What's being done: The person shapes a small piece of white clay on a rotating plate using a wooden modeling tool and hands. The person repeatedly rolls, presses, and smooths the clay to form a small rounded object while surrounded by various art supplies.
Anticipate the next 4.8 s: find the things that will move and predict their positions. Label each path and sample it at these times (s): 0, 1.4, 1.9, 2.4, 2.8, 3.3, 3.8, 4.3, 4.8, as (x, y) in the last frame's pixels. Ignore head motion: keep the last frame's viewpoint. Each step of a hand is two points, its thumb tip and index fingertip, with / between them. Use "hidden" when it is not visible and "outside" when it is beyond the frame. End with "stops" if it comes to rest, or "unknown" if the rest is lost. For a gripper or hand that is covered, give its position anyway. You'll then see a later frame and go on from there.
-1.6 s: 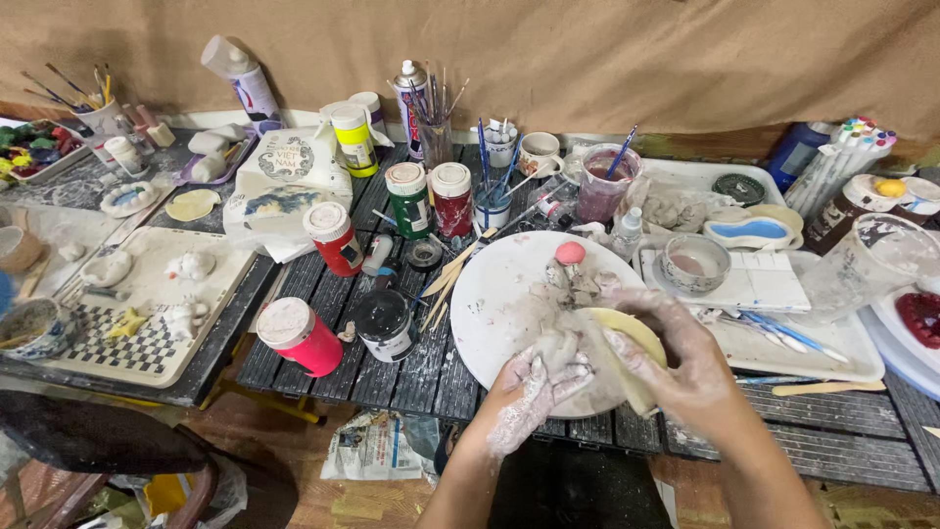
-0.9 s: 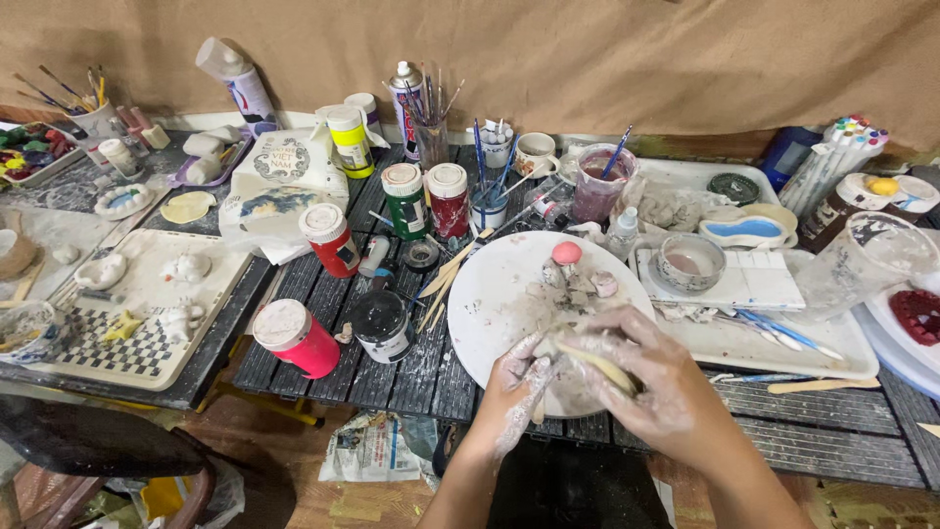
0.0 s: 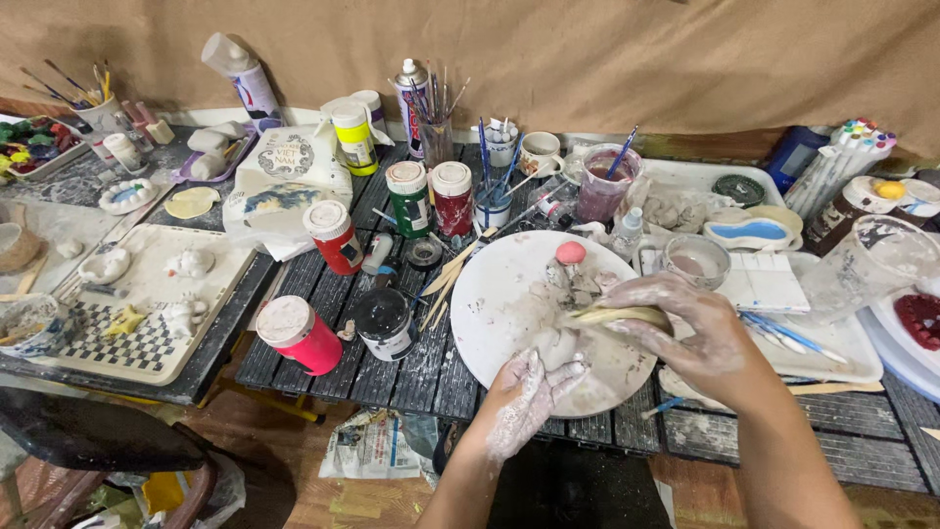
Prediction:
small heart-shaped clay piece: (554, 347) (549, 344) (544, 344) (540, 341) (545, 349) (552, 359) stops
round yellow sponge: (620, 317) (593, 389) (610, 372) (619, 309) stops
left hand: (535, 355)/(564, 343) (549, 357)/(564, 336) (538, 360)/(550, 337) (521, 355)/(549, 330) (523, 361)/(557, 327) (536, 374)/(575, 343) (516, 358)/(575, 344) (530, 372)/(570, 354) (534, 362)/(563, 355)
right hand: (622, 334)/(618, 299) (577, 403)/(576, 379) (603, 369)/(610, 352) (619, 319)/(621, 293) (551, 404)/(557, 323) (558, 402)/(563, 331) (563, 397)/(555, 336) stops

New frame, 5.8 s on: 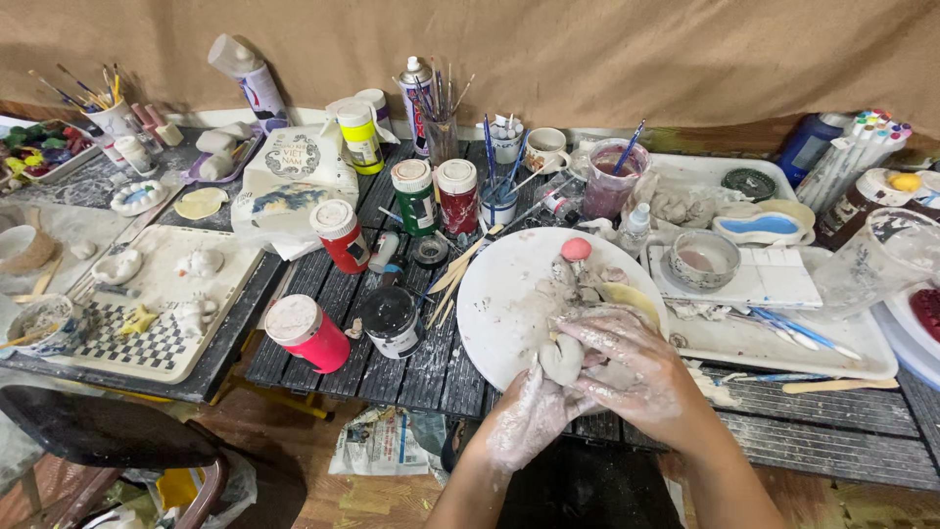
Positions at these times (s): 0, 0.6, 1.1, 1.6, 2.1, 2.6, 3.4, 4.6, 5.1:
small heart-shaped clay piece: (561, 359) (568, 367) (514, 335) (513, 334) (517, 340) (525, 339) (545, 348) (550, 353) (542, 341)
round yellow sponge: (632, 301) (632, 301) (632, 301) (632, 301) (632, 301) (632, 301) (628, 324) (607, 335) (581, 385)
wooden modeling tool: hidden hidden (554, 361) (554, 361) (574, 361) (568, 353) stops
left hand: (534, 348)/(588, 342) (535, 355)/(581, 347) (523, 348)/(525, 325) (523, 358)/(507, 313) (505, 348)/(521, 322) (501, 338)/(532, 325) (525, 341)/(551, 332) (530, 340)/(563, 336) (525, 343)/(546, 331)
right hand: (573, 389)/(567, 326) (571, 400)/(559, 341) (609, 344)/(606, 310) (562, 424)/(548, 392) (588, 390)/(592, 386) (647, 360)/(657, 319) (634, 348)/(648, 308) (614, 350)/(595, 324) (568, 388)/(563, 362)

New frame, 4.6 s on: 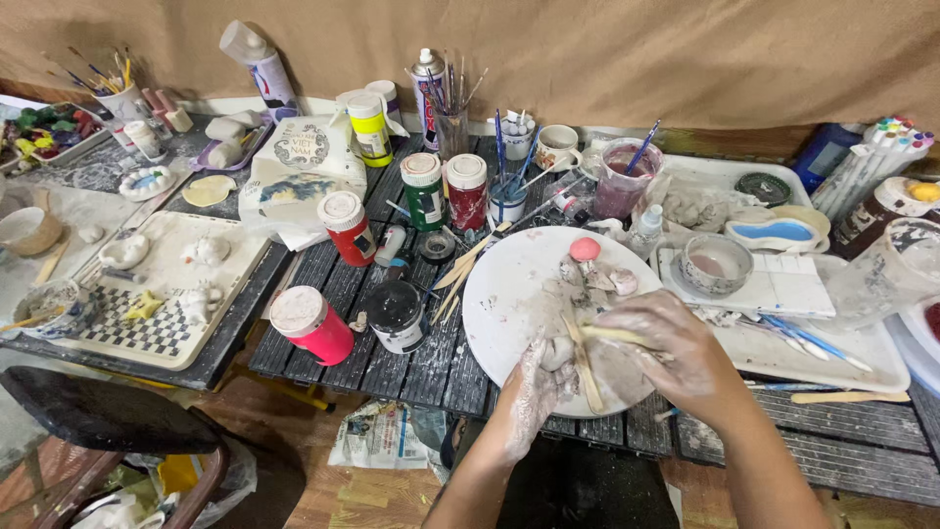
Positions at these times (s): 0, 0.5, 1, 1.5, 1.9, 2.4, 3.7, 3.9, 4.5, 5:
small heart-shaped clay piece: (555, 353) (547, 340) (546, 337) (537, 341) (533, 336) (531, 331) (537, 336) stops
round yellow sponge: (617, 336) (588, 386) (610, 385) (633, 329) (609, 326) stops
wooden modeling tool: (582, 360) (582, 360) (582, 360) (582, 360) (582, 360) (593, 357) (567, 367) (563, 373) (579, 381) (581, 390)
left hand: (535, 339)/(569, 335) (530, 342)/(552, 330) (536, 347)/(544, 325) (508, 325)/(555, 326) (506, 321)/(551, 331) (505, 321)/(546, 320) (514, 337)/(545, 322) (511, 335)/(548, 324) (516, 337)/(555, 326) (514, 340)/(544, 324)
right hand: (621, 352)/(603, 325) (573, 388)/(569, 362) (582, 366)/(588, 353) (631, 337)/(627, 308) (597, 400)/(615, 376) (614, 403)/(621, 369) (613, 400)/(605, 384) (597, 407)/(594, 390) (591, 391)/(583, 375) (586, 401)/(581, 385)

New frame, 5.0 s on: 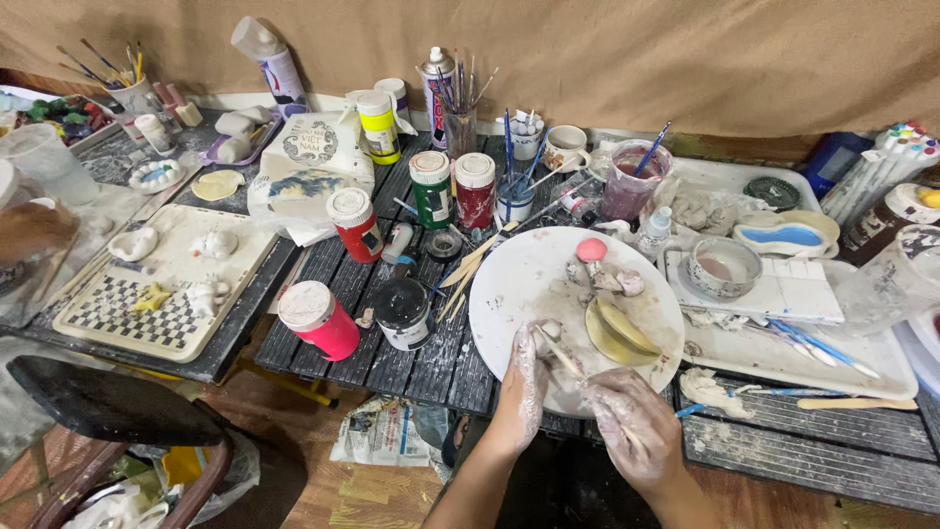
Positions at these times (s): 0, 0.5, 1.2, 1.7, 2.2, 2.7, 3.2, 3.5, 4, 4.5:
round yellow sponge: (621, 331) (621, 331) (621, 331) (621, 331) (621, 331) (621, 331) (621, 331) (612, 331) (666, 332) (623, 388)
wooden modeling tool: (590, 391) (593, 391) (613, 401) (589, 404) (584, 390) (701, 363) (609, 380) (606, 401) stops
left hand: (520, 341)/(550, 325) (526, 334)/(551, 322) (519, 336)/(548, 325) (521, 342)/(550, 328) (525, 341)/(552, 325) (521, 326)/(557, 325) (515, 319)/(571, 328) (512, 319)/(568, 325) (521, 326)/(576, 329) (525, 332)/(573, 326)
right hand: (593, 402)/(588, 387) (586, 403)/(586, 381) (615, 414)/(621, 403) (588, 418)/(588, 391) (585, 417)/(592, 399) (687, 363)/(686, 350) (617, 382)/(607, 349) (619, 355)/(626, 326) (662, 356)/(679, 307) (606, 395)/(610, 361)

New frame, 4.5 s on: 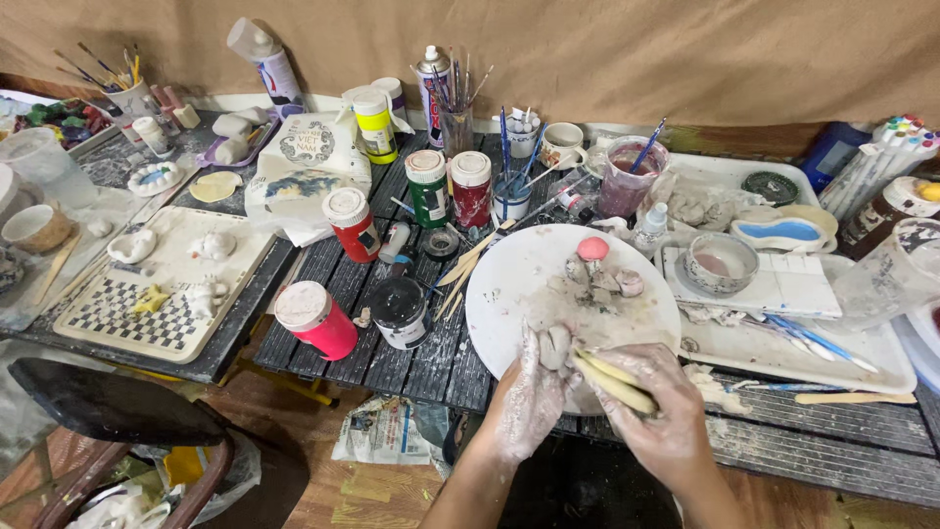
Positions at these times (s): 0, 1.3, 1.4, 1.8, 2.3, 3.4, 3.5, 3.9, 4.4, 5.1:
small heart-shaped clay piece: (552, 347) (547, 338) (539, 340) (545, 341) (547, 341) (560, 330) (565, 334) (603, 358) (610, 372) (578, 352)
round yellow sponge: (614, 384) (576, 382) (587, 388) (589, 390) (594, 401) (633, 325) (635, 330) (629, 328) stops
left hand: (521, 329)/(569, 322) (518, 326)/(569, 317) (508, 325)/(560, 312) (513, 326)/(571, 314) (515, 330)/(570, 313) (533, 314)/(589, 311) (538, 317)/(592, 315) (573, 343)/(616, 339) (589, 384)/(621, 364) (548, 342)/(598, 338)
right hand: (601, 391)/(605, 358) (591, 401)/(575, 361) (585, 405)/(570, 371) (592, 404)/(585, 363) (586, 410)/(589, 380) (630, 345)/(644, 298) (620, 346)/(642, 302) (595, 399)/(619, 317) (619, 396)/(626, 346) (578, 379)/(614, 327)

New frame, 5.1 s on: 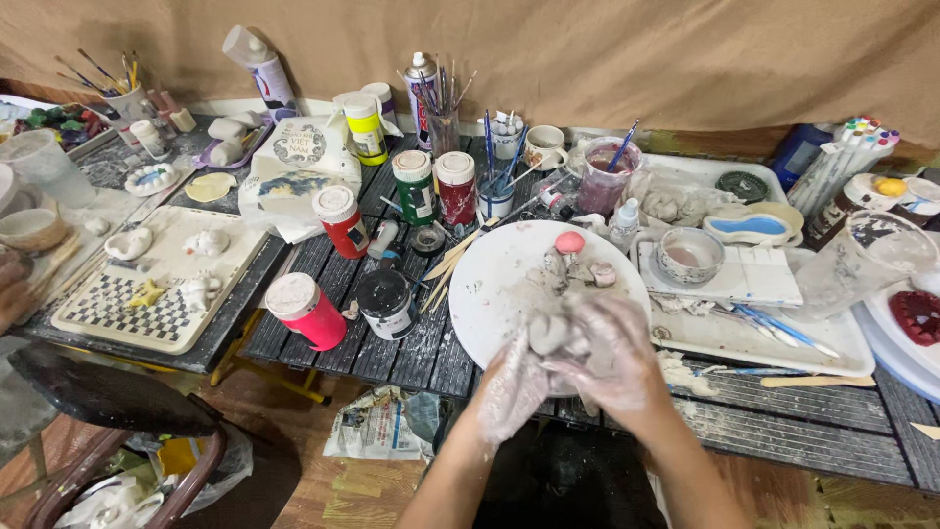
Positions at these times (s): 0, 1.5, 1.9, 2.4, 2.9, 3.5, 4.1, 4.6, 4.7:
small heart-shaped clay piece: (548, 334) (521, 325) (522, 317) (516, 313) (513, 273) (501, 259) stops
wooden modeling tool: hidden (635, 335) (653, 306) (617, 250) (535, 213) (489, 217) (492, 219) stops
left hand: (521, 325)/(569, 322) (523, 355)/(508, 308) (506, 315)/(519, 293) (493, 310)/(504, 291) (454, 296)/(461, 275) (427, 304)/(433, 282) (458, 301)/(457, 275) (492, 304)/(484, 252) (494, 307)/(481, 254)
right hand: (548, 358)/(578, 307) (676, 380)/(669, 355) (670, 354)/(656, 335) (571, 310)/(576, 304) (527, 286)/(528, 256) (506, 268)/(512, 240) (515, 269)/(515, 239) stops

